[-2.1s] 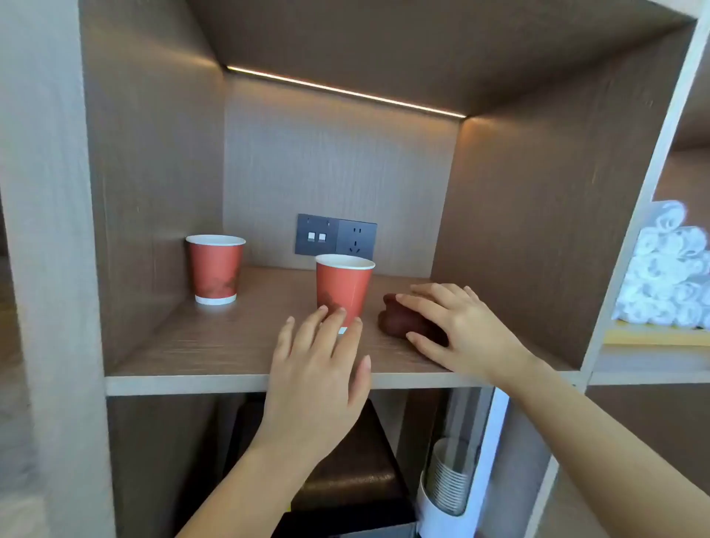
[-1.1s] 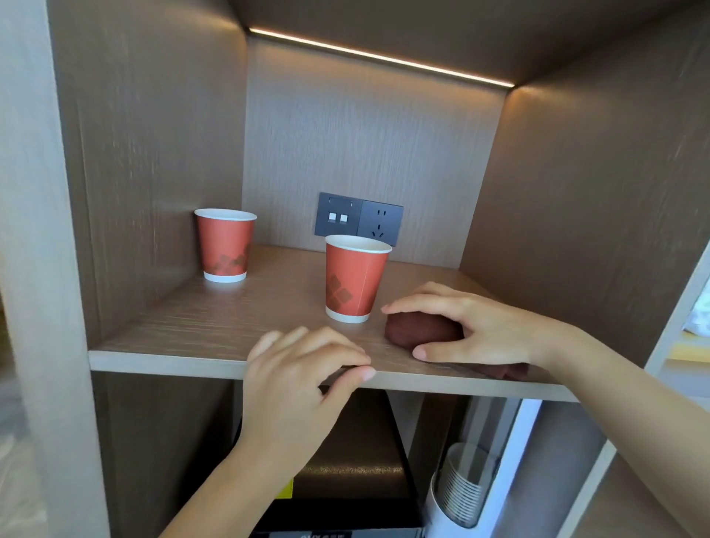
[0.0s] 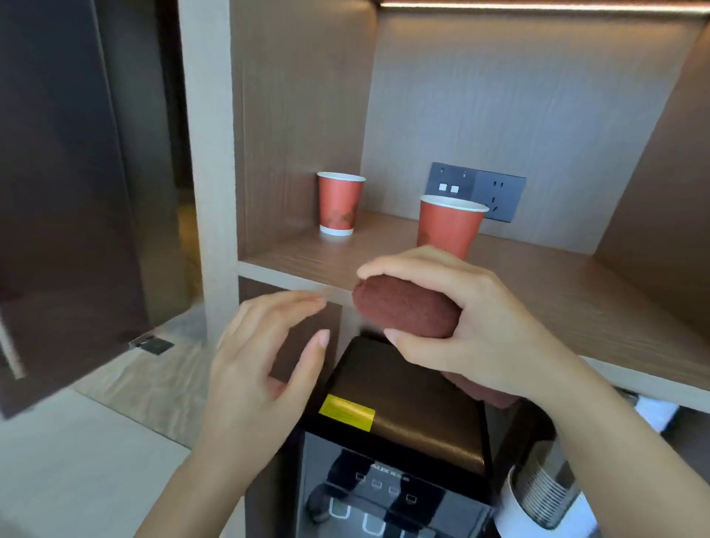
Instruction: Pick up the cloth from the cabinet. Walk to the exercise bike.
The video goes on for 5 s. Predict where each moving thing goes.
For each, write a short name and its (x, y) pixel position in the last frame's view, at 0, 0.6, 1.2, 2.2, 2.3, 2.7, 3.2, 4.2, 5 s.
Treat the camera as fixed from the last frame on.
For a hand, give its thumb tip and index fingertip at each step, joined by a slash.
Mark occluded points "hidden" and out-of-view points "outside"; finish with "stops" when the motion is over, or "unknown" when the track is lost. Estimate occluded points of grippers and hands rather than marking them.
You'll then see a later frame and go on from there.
folded brown cloth: (422, 317) outside hidden hidden hidden hidden hidden hidden hidden
left hand: (323, 328)/(331, 302) outside unknown
right hand: (386, 332)/(353, 273) outside unknown

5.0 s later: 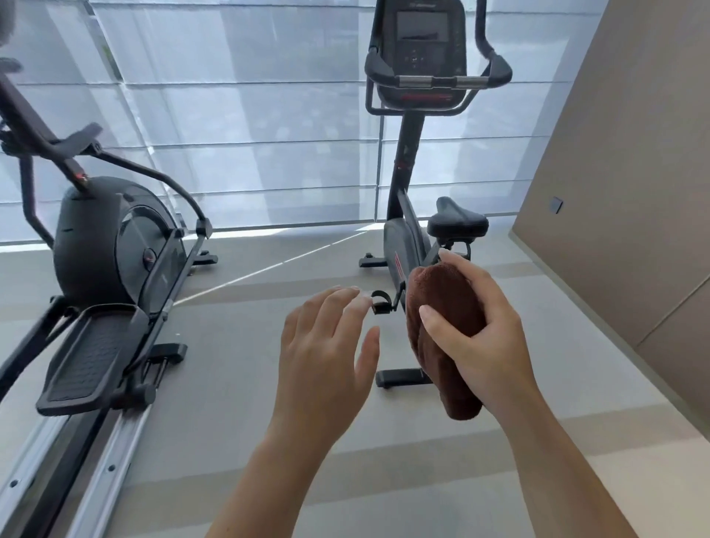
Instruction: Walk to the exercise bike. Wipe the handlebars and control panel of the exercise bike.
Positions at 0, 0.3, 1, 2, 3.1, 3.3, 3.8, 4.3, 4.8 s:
folded brown cloth: (446, 322) (359, 207) (349, 113) (361, 44) (381, 16) (381, 21) (387, 7) (380, 27) (384, 3)
left hand: (369, 324)/(362, 302) (318, 213)/(316, 205) (327, 110)/(327, 106) (351, 48)/(355, 45) (374, 36)/(374, 22) stops
right hand: (421, 310)/(438, 256) (346, 205)/(354, 171) (342, 110)/(350, 88) (358, 43)/(363, 29) (373, 18)/(382, 4) (375, 26)/(381, 8) (379, 9)/outside (374, 32)/(377, 15) (376, 3)/outside

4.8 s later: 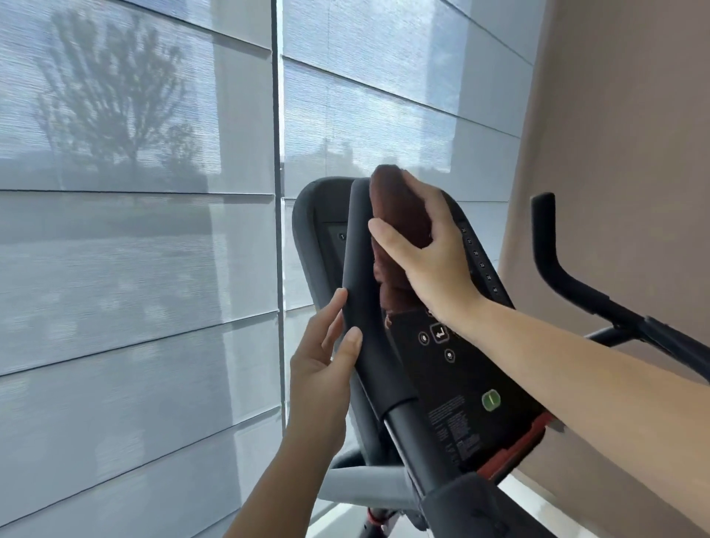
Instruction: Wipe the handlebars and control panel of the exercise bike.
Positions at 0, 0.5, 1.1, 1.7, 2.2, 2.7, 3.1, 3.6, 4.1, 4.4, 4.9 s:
folded brown cloth: (399, 224) (412, 376) (366, 238) (364, 314) (332, 285) (329, 235) (316, 249) (340, 314) (339, 279) (350, 364) (390, 382)
left hand: (358, 331)/(349, 289) (354, 337)/(341, 287) (352, 303)/(342, 259) (352, 312)/(338, 260) (326, 295)/(345, 263) (326, 273)/(338, 249) (325, 279)/(339, 275) (326, 278)/(339, 275) (321, 295)/(334, 292) (315, 314)/(330, 311) (357, 349)/(374, 337)
right hand: (365, 223)/(386, 174) (388, 400)/(362, 337) (352, 244)/(358, 185) (364, 330)/(353, 272) (337, 298)/(341, 243) (332, 240)/(340, 198) (323, 250)/(332, 215) (353, 327)/(340, 290) (343, 291)/(342, 256) (361, 377)/(346, 333) (384, 383)/(400, 318)

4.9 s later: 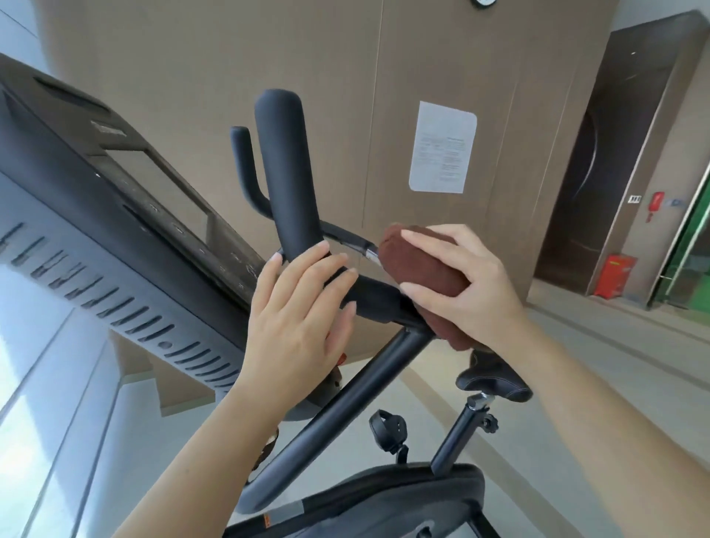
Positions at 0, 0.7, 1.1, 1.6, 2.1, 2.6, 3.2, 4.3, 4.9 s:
folded brown cloth: (427, 272) (494, 282) (469, 300) (509, 311) (485, 300) (490, 296) (521, 313) (488, 305) (484, 304)
left hand: (339, 289)/(341, 271) (389, 295)/(380, 286) (389, 295)/(389, 285) (398, 306)/(385, 288) (430, 299)/(414, 302) (434, 299)/(414, 304) (430, 302)/(415, 303) (433, 305)/(418, 304) (446, 303)/(421, 305)
right hand: (399, 286)/(396, 232) (471, 291)/(460, 250) (448, 316)/(421, 275) (492, 324)/(480, 296) (470, 315)/(458, 284) (478, 311)/(463, 275) (503, 330)/(497, 296) (472, 303)/(459, 279) (471, 304)/(456, 274)

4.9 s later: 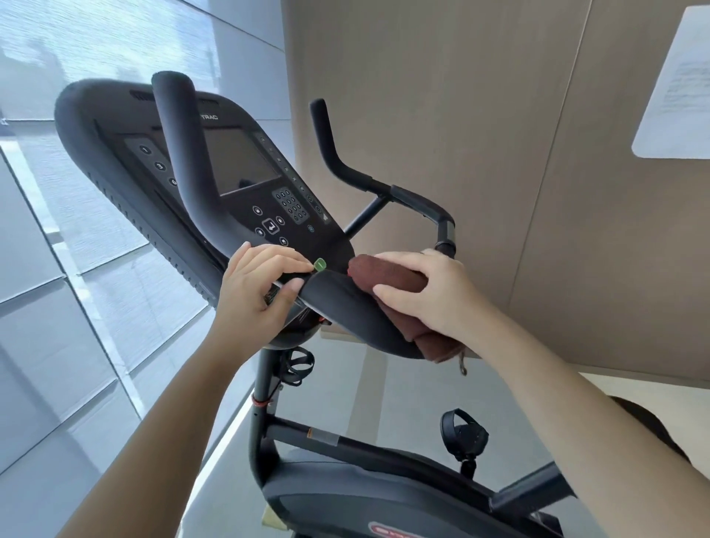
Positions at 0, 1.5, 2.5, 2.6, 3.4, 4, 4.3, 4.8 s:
folded brown cloth: (399, 293) (343, 307) (431, 350) (448, 355) (457, 326) (416, 312) (427, 315) (471, 286)
left hand: (303, 271)/(309, 272) (297, 273)/(306, 267) (293, 268)/(312, 263) (293, 268)/(310, 264) (368, 315)/(359, 298) (361, 304)/(356, 298) stops
right hand: (372, 287)/(365, 249) (327, 290)/(352, 271) (418, 332)/(454, 311) (436, 332)/(473, 313) (448, 315)/(465, 284) (387, 310)/(399, 267) (408, 320)/(408, 276) (453, 287)/(458, 248)

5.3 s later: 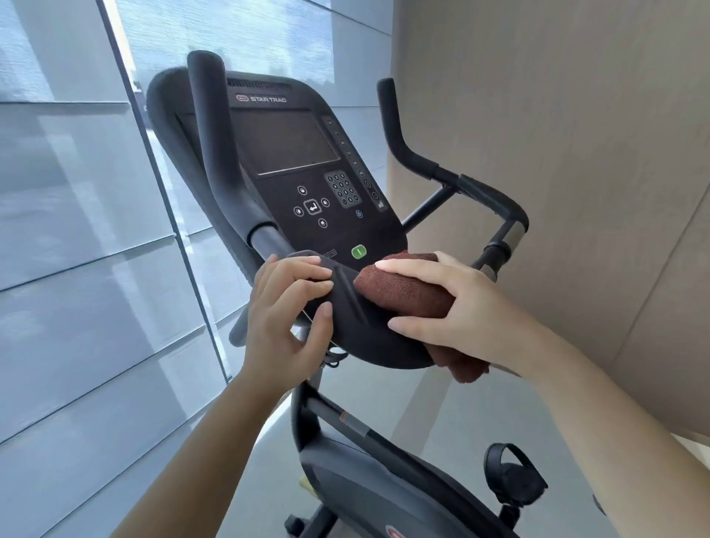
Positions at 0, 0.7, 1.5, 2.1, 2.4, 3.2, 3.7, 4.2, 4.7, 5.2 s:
folded brown cloth: (413, 300) (463, 290) (386, 252) (449, 297) (517, 292) (481, 265) (465, 281) (453, 294) (449, 295) (476, 295)
left hand: (323, 292)/(334, 286) (356, 320)/(349, 306) (340, 324)/(310, 303) (370, 330)/(345, 314) (413, 325)/(389, 314) (430, 314)/(412, 317) (430, 312)/(425, 312) (429, 314)/(415, 316) (433, 312)/(416, 315) (422, 312)/(415, 318)
right hand: (388, 320)/(374, 259) (445, 307)/(417, 265) (358, 270)/(335, 227) (439, 324)/(399, 293) (499, 311)/(477, 275) (466, 264)/(451, 244) (461, 282)/(446, 261) (453, 287)/(423, 279) (453, 282)/(428, 272) (468, 311)/(466, 285)

